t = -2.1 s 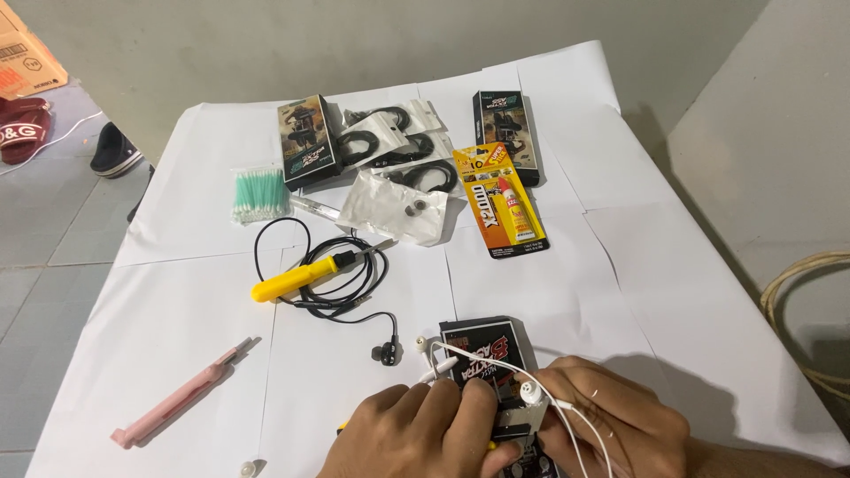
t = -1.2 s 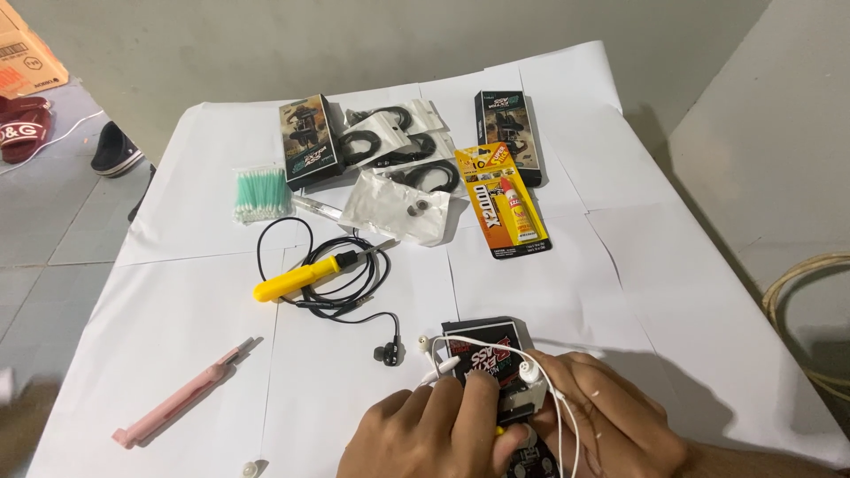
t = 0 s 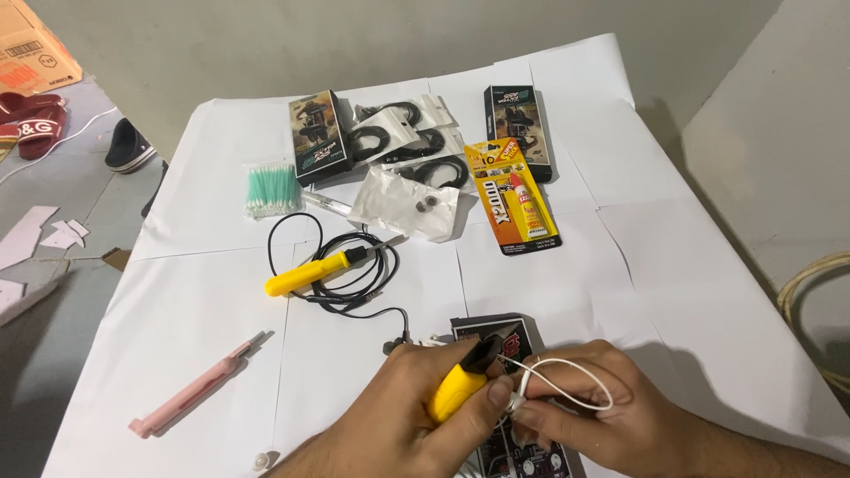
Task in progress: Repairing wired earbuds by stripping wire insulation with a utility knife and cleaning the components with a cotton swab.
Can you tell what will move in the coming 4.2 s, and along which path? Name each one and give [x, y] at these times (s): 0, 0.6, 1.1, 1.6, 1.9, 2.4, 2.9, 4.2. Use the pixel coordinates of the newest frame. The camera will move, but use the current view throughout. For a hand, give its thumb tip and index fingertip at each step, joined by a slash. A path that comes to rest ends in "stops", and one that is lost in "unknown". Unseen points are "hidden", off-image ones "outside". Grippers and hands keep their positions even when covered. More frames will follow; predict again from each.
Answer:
wide yellow utility knife: [454, 392] [447, 383] [446, 376] [444, 374] [444, 378] [442, 376] stops
left hand: [505, 399]/[499, 409] [497, 392]/[491, 416] [489, 394]/[486, 374] [487, 391]/[485, 377] [489, 392]/[488, 386] [496, 396]/[491, 402] [492, 383]/[493, 382] [496, 395]/[489, 395]
right hand: [521, 420]/[522, 423] [520, 421]/[519, 431] [534, 389]/[492, 387] [541, 396]/[495, 372] [531, 404]/[510, 422] [537, 401]/[507, 395] [534, 407]/[506, 376] [539, 401]/[513, 376]

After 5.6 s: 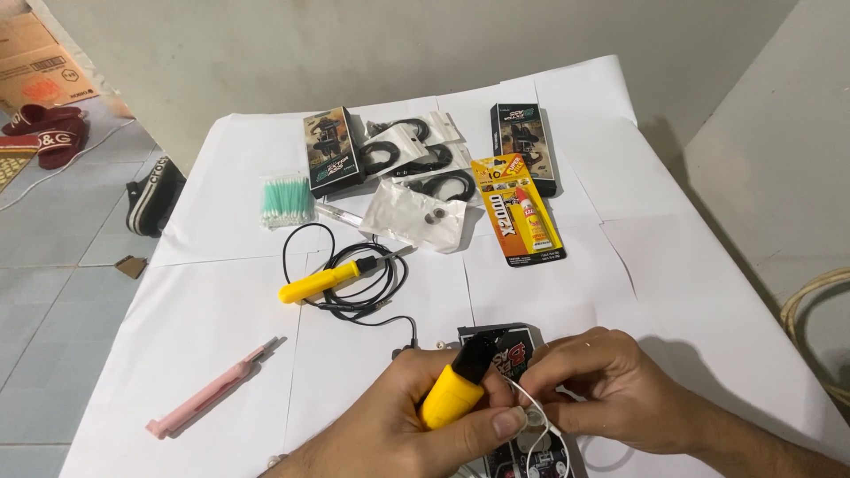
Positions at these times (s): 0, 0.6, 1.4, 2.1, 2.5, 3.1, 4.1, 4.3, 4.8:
white wired earbuds: [534, 416] [524, 396] [528, 412] [527, 419] [524, 418] [532, 416] [530, 393] [531, 387] [524, 374]
wide yellow utility knife: [450, 396] [444, 382] [446, 384] [448, 383] [446, 382] [452, 389] [449, 380] [442, 369] [410, 353]
left hand: [514, 427]/[500, 429] [497, 395]/[497, 411] [492, 403]/[497, 386] [491, 401]/[496, 402] [492, 402]/[498, 402] [503, 413]/[500, 404] [501, 403]/[507, 408] [494, 384]/[505, 382] [463, 334]/[464, 357]
right hand: [545, 422]/[524, 405] [542, 410]/[519, 386] [538, 423]/[532, 397] [536, 430]/[532, 401] [540, 434]/[547, 389] [534, 447]/[529, 404] [555, 414]/[531, 383] [558, 413]/[534, 380] [547, 395]/[529, 358]

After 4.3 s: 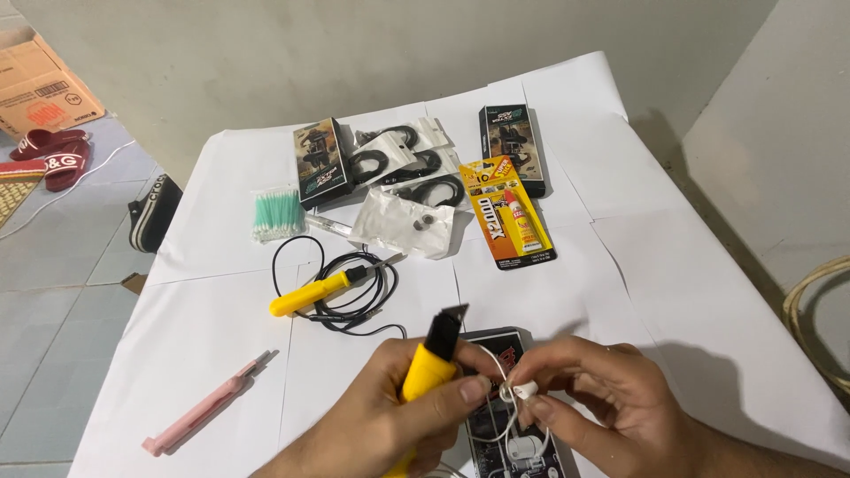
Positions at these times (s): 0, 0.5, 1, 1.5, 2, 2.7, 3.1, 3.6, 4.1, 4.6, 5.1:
white wired earbuds: [518, 393] [513, 379] [511, 387] [504, 394] [511, 421] [516, 439] [516, 444] [516, 443] [517, 449] [517, 453] [509, 425]
wide yellow utility knife: [425, 378] [394, 364] [400, 360] [436, 361] stops
left hand: [478, 391]/[492, 388] [449, 342]/[451, 365] [437, 347]/[431, 350] [464, 406]/[487, 360] [485, 436]/[499, 412] [483, 452]/[505, 434] [486, 455]/[513, 443] [485, 450]/[518, 429] [474, 448]/[509, 439] [473, 455]/[515, 438] [467, 428]/[503, 409]
right hand: [546, 418]/[521, 386] [537, 399]/[518, 363] [530, 409]/[520, 377] [525, 415]/[513, 385] [530, 451]/[522, 411] [536, 459]/[522, 426] [534, 461]/[524, 435] [539, 476]/[520, 428] [530, 445]/[518, 435] [532, 455]/[516, 436] [540, 439]/[514, 410]

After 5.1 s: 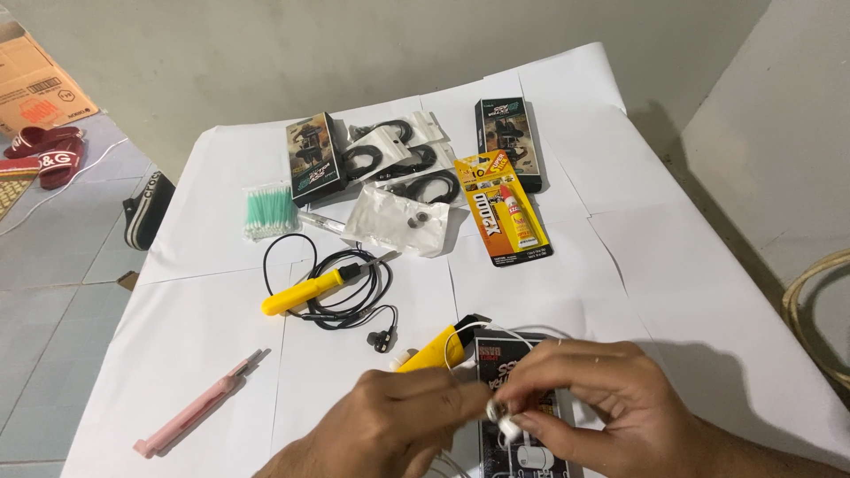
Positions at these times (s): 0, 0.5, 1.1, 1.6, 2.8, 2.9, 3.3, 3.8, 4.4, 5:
white wired earbuds: [503, 420] [499, 396] [493, 400] [492, 402] [508, 407] [507, 406] [508, 415] [509, 423] [505, 412] [505, 367]
left hand: [461, 422]/[497, 403] [458, 413]/[482, 384] [456, 414]/[482, 382] [459, 417]/[482, 386] [485, 422]/[506, 408] [473, 426]/[504, 419] [487, 421]/[507, 426] [488, 427]/[497, 459] [482, 413]/[495, 436] [423, 338]/[446, 356]
right hand: [535, 433]/[508, 404] [512, 419]/[505, 391] [513, 419]/[498, 397] [513, 420]/[498, 397] [505, 428]/[504, 392] [506, 424]/[503, 392] [512, 427]/[499, 398] [513, 439]/[511, 408] [508, 428]/[508, 397] [521, 380]/[504, 361]

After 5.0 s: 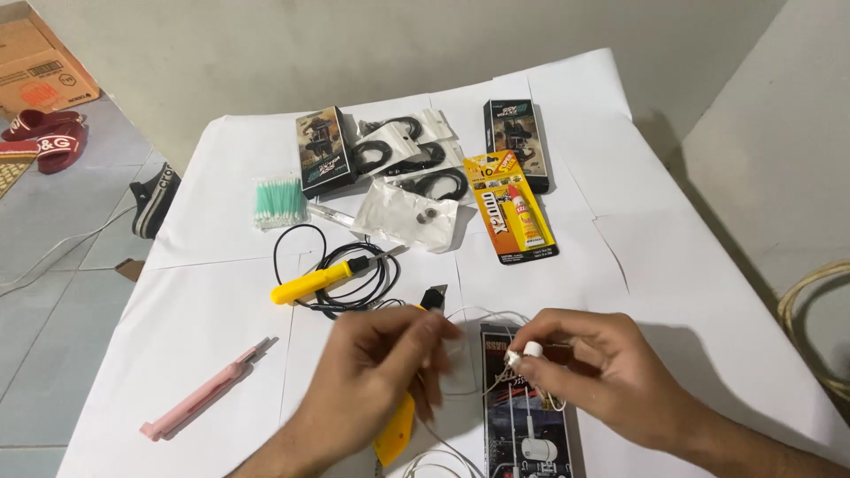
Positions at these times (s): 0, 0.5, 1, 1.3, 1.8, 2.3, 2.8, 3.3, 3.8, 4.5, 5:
white wired earbuds: [519, 361] [494, 349] [494, 353] [491, 343] [472, 351] [478, 356] [466, 476] stops
wide yellow utility knife: [401, 405] [401, 405] [400, 386] [405, 353] [412, 363] stops
bag of green cotton swabs: [279, 200] [279, 200] [279, 200] [279, 200] [279, 200] [283, 203] [418, 238] [474, 299] [475, 296] [502, 283] [502, 279]
left hand: [440, 329]/[461, 349] [424, 319]/[423, 309] [445, 350]/[414, 301] [446, 348]/[420, 327] [359, 278]/[363, 269] [309, 213]/[275, 196] [404, 290]/[394, 221] [446, 336]/[464, 274] [460, 336]/[463, 263] [490, 348]/[493, 331] [486, 349]/[492, 322]
right hand: [531, 376]/[515, 357] [540, 312]/[517, 321] [514, 290]/[497, 290] [518, 303]/[512, 284] [513, 311]/[514, 297] [510, 306]/[510, 294] [547, 276]/[533, 244] [534, 307]/[517, 285] [530, 304]/[520, 282] [501, 354]/[505, 351] [503, 347]/[497, 336]

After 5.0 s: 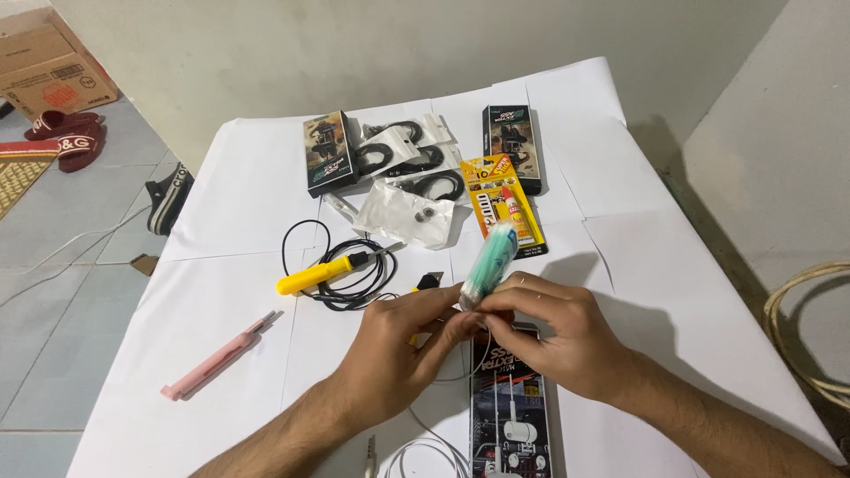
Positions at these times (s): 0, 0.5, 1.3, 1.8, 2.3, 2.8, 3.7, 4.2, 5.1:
bag of green cotton swabs: [490, 266] [498, 277] [498, 276] [498, 276] [479, 278] [481, 284] [467, 287] [463, 293] [473, 288]
left hand: [470, 326]/[477, 302] [465, 326]/[479, 320] [471, 325]/[484, 325] [468, 333]/[484, 333] [469, 340]/[472, 331] [464, 330]/[465, 337] [467, 339]/[459, 342] [471, 347]/[460, 344] [449, 310]/[441, 318]
right hand: [488, 328]/[482, 316] [487, 340]/[485, 331] [488, 334]/[487, 326] [492, 335]/[491, 324] [495, 326]/[491, 319] [505, 313]/[505, 320] [494, 319]/[485, 299] [499, 324]/[487, 311] [521, 347]/[524, 336]

